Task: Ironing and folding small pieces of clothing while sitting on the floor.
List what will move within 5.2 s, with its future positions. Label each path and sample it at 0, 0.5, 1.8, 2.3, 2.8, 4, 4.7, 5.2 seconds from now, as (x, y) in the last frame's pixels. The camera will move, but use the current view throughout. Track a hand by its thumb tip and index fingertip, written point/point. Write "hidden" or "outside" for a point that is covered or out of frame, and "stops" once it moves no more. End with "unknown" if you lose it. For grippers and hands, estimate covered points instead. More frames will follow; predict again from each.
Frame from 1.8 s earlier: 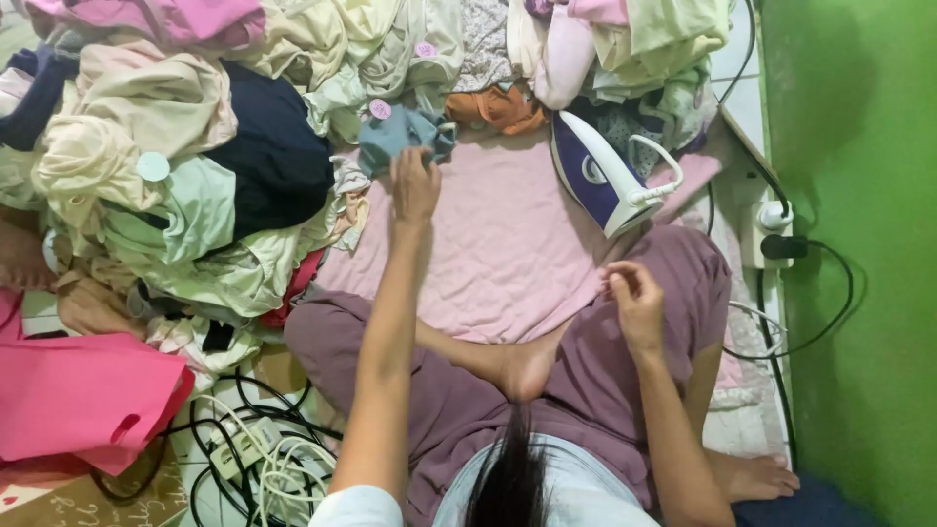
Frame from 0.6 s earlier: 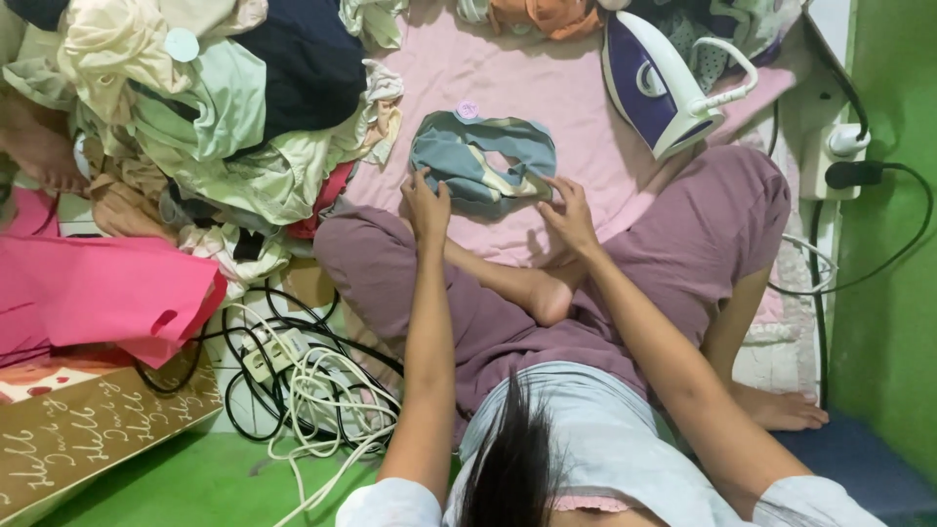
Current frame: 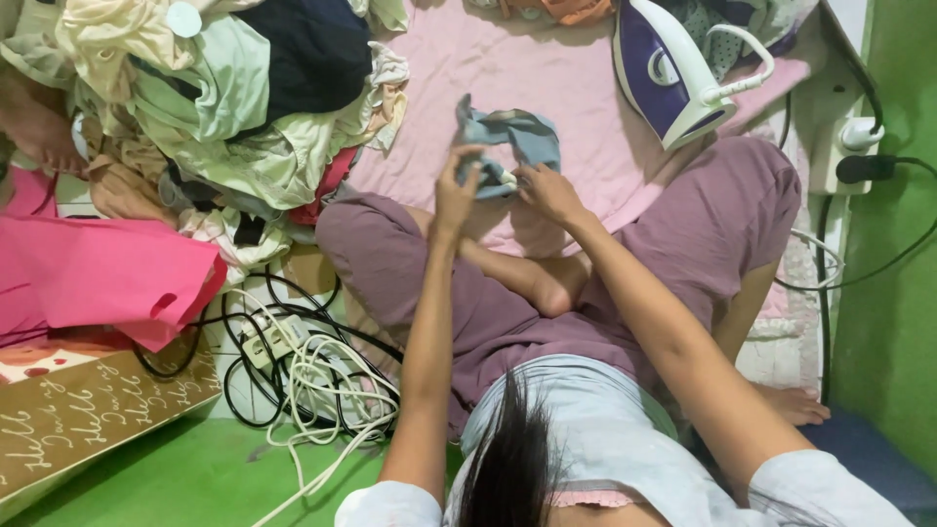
blue-grey underwear: (511, 146) (608, 165) (546, 152) (516, 190) (507, 178) (532, 59) (521, 144) (522, 141)
left hand: (481, 170)/(484, 150) (510, 226)/(516, 215) (525, 172)/(516, 143) (502, 178)/(502, 149) (502, 186)/(495, 149) (369, 112)/(371, 82) (430, 174)/(414, 164) (435, 183)/(424, 175)
right hand: (520, 192)/(514, 175) (653, 67)/(668, 77) (590, 164)/(576, 175) (560, 183)/(548, 188) (522, 203)/(519, 209) (699, 35)/(706, 21) (619, 152)/(634, 155) (620, 161)/(631, 157)

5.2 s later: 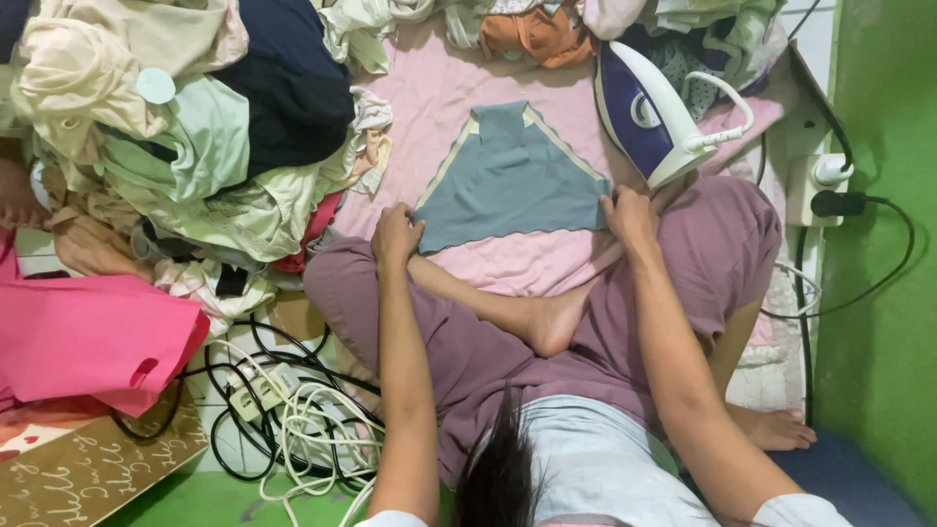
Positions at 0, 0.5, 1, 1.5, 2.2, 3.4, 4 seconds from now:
purple and white iron: (649, 116) (649, 116) (649, 116) (649, 116) (649, 116) (518, 190) (522, 199)
left hand: (422, 225)/(411, 217) (522, 175)/(514, 141) (532, 158)/(516, 118) (526, 141)/(518, 109) (457, 154)/(463, 146) (432, 225)/(375, 170) (431, 224)/(377, 168)
right hand: (606, 201)/(617, 195) (542, 218)/(534, 192) (597, 210)/(599, 183) (606, 206)/(599, 178) (626, 172)/(629, 135) (509, 178)/(527, 160) (507, 184)/(527, 166)

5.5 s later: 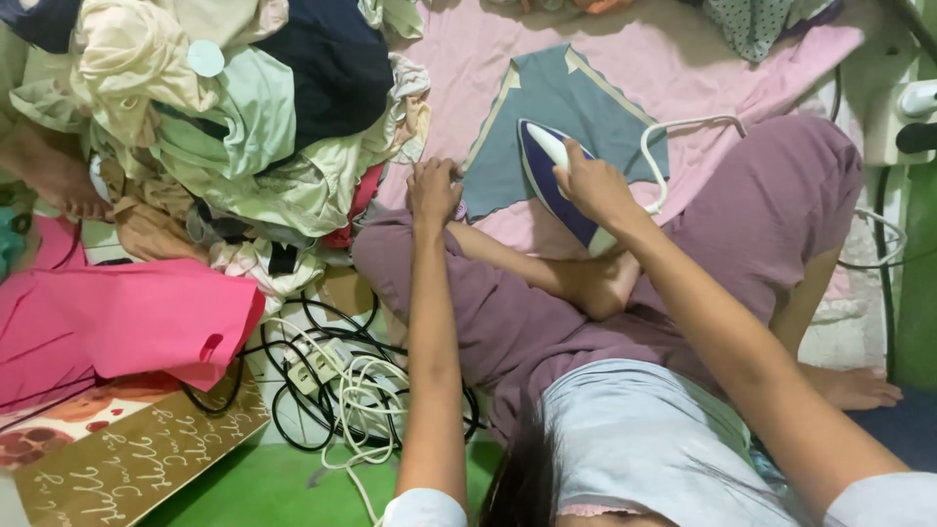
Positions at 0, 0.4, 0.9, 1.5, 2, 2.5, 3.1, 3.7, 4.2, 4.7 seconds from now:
purple and white iron: (565, 181) (537, 171) (540, 183) (497, 183) (570, 195) (572, 117) (584, 162) (619, 164) (700, 82) (710, 69)
left hand: (461, 186)/(458, 178) (460, 180)/(453, 170) (460, 181)/(455, 174) (433, 171)/(432, 163) (471, 186)/(472, 169) (487, 201)/(479, 172) (484, 199)/(477, 169) (485, 201)/(476, 169) (488, 208)/(477, 175) (474, 218)/(476, 194)
right hand: (558, 171)/(569, 145) (524, 165)/(530, 137) (524, 175)/(529, 151) (475, 180)/(479, 155) (563, 189)/(571, 160) (568, 89)/(586, 71) (581, 145)/(594, 127) (617, 154)/(635, 123) (709, 39)/(729, 21) (643, 156)/(644, 131)

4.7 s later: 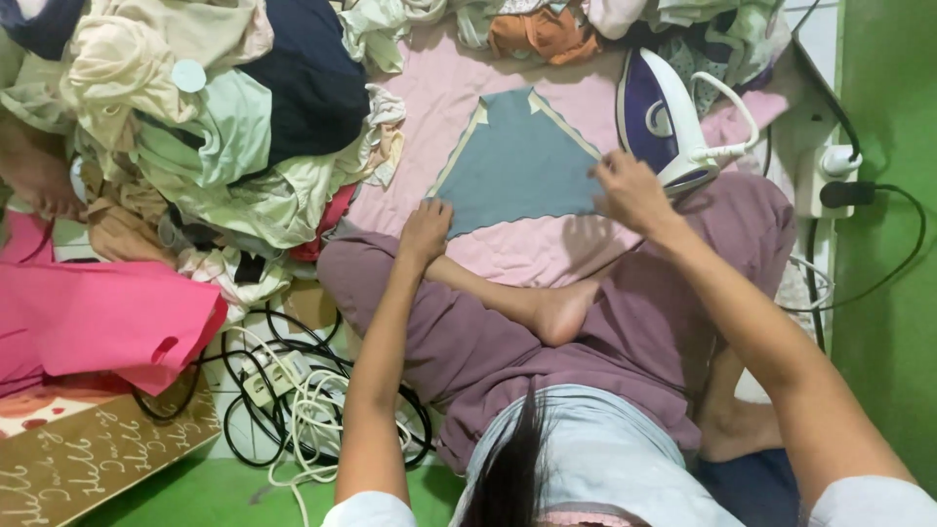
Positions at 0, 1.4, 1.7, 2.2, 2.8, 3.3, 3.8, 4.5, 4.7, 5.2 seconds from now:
blue-grey underwear: (518, 176) (504, 169) (503, 159) (498, 151) (498, 152) (492, 163) stops
purple and white iron: (665, 123) (665, 123) (665, 123) (665, 123) (665, 123) (655, 115) (568, 175) (503, 162) (531, 173) (565, 148)
left hand: (442, 241)/(445, 219) (412, 159)/(413, 161) (414, 156)/(412, 159) (434, 156)/(420, 134) (517, 188)/(513, 147) (429, 202)/(410, 173) (447, 203)/(433, 169) (459, 206)/(437, 166) stops
right hand: (596, 194)/(597, 172) (593, 139)/(595, 128) (594, 131)/(595, 121) (583, 146)/(590, 112) (560, 151)/(574, 113) (635, 99)/(650, 96) (566, 172)/(577, 155) (491, 142)/(510, 138) (517, 155)/(536, 154) (562, 123)/(580, 120)

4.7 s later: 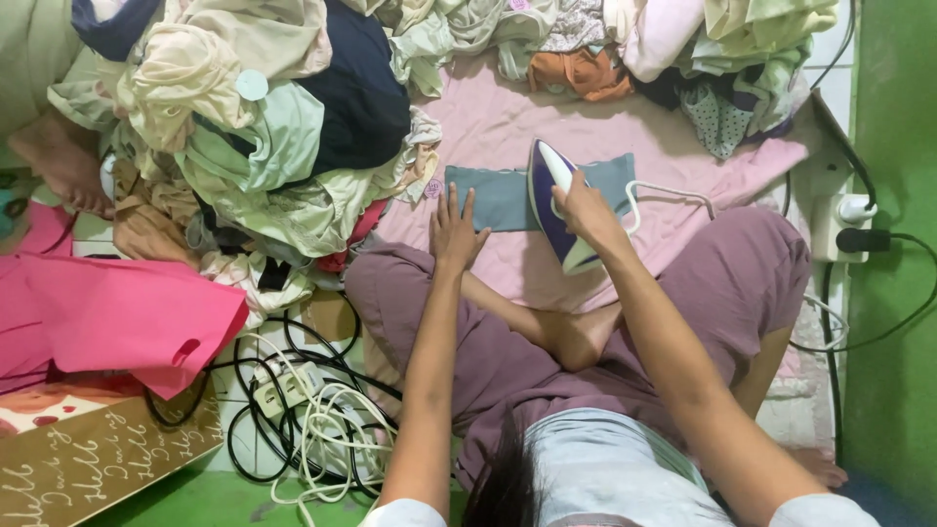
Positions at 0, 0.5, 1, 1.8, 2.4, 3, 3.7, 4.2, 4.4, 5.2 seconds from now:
blue-grey underwear: (530, 196) (530, 196) (530, 196) (530, 196) (530, 196) (530, 196) (530, 196) (530, 196) (530, 196) (567, 186)
purple and white iron: (562, 205) (597, 183) (626, 186) (577, 217) (505, 208) (485, 200) (510, 202) (541, 193) (577, 205) (692, 155)
left hand: (490, 231)/(472, 191) (490, 233)/(471, 192) (489, 234)/(471, 193) (448, 209)/(436, 207) (450, 210)/(443, 207) (450, 210)/(444, 207) (445, 206)/(442, 203) (446, 206)/(442, 203) (446, 205)/(441, 202) (469, 193)/(464, 188)
right hand: (556, 187)/(573, 187) (601, 160)/(617, 158) (637, 164)/(652, 170) (579, 206)/(595, 205) (493, 193)/(512, 199) (471, 182)/(489, 186) (503, 183)/(524, 187) (533, 169)/(551, 173) (572, 184)/(594, 189) (657, 187)/(658, 164)

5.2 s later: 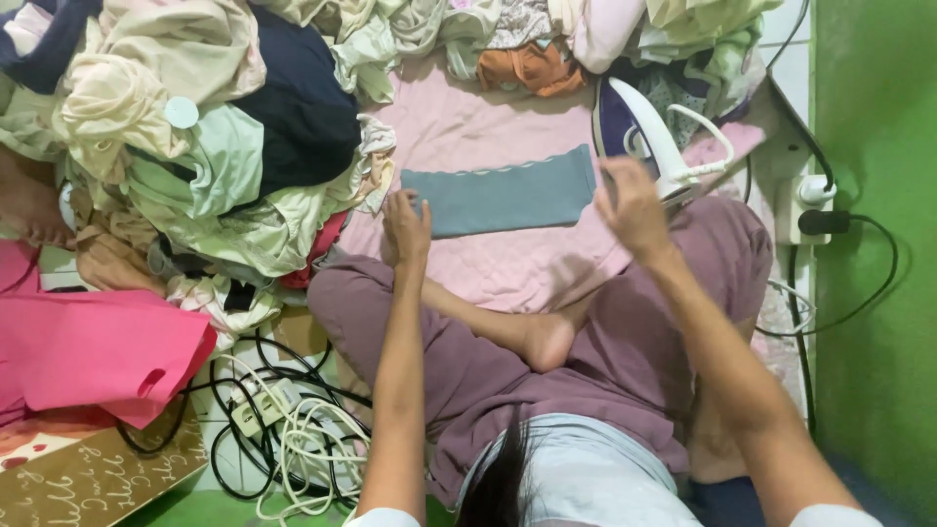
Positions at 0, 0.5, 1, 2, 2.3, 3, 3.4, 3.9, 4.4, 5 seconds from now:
blue-grey underwear: (499, 196) (495, 198) (540, 106) (515, 190) (515, 192) (514, 185) (517, 202) (521, 209) (517, 213) (515, 213)
left hand: (421, 201)/(415, 197) (511, 184)/(509, 167) (505, 80)/(498, 81) (493, 247)/(486, 244) (497, 248)/(489, 248) (497, 247)/(502, 228) (499, 249)/(502, 227) (495, 238)/(496, 220) (502, 222)/(502, 212) (492, 233)/(497, 213)
right hand: (600, 186)/(599, 163) (523, 218)/(519, 226) (565, 110)/(565, 102) (548, 254)/(552, 252) (544, 257)/(555, 260) (509, 138)/(519, 120) (523, 192)/(515, 191) (536, 207)/(520, 189) (543, 234)/(526, 214) (543, 219)/(533, 201)

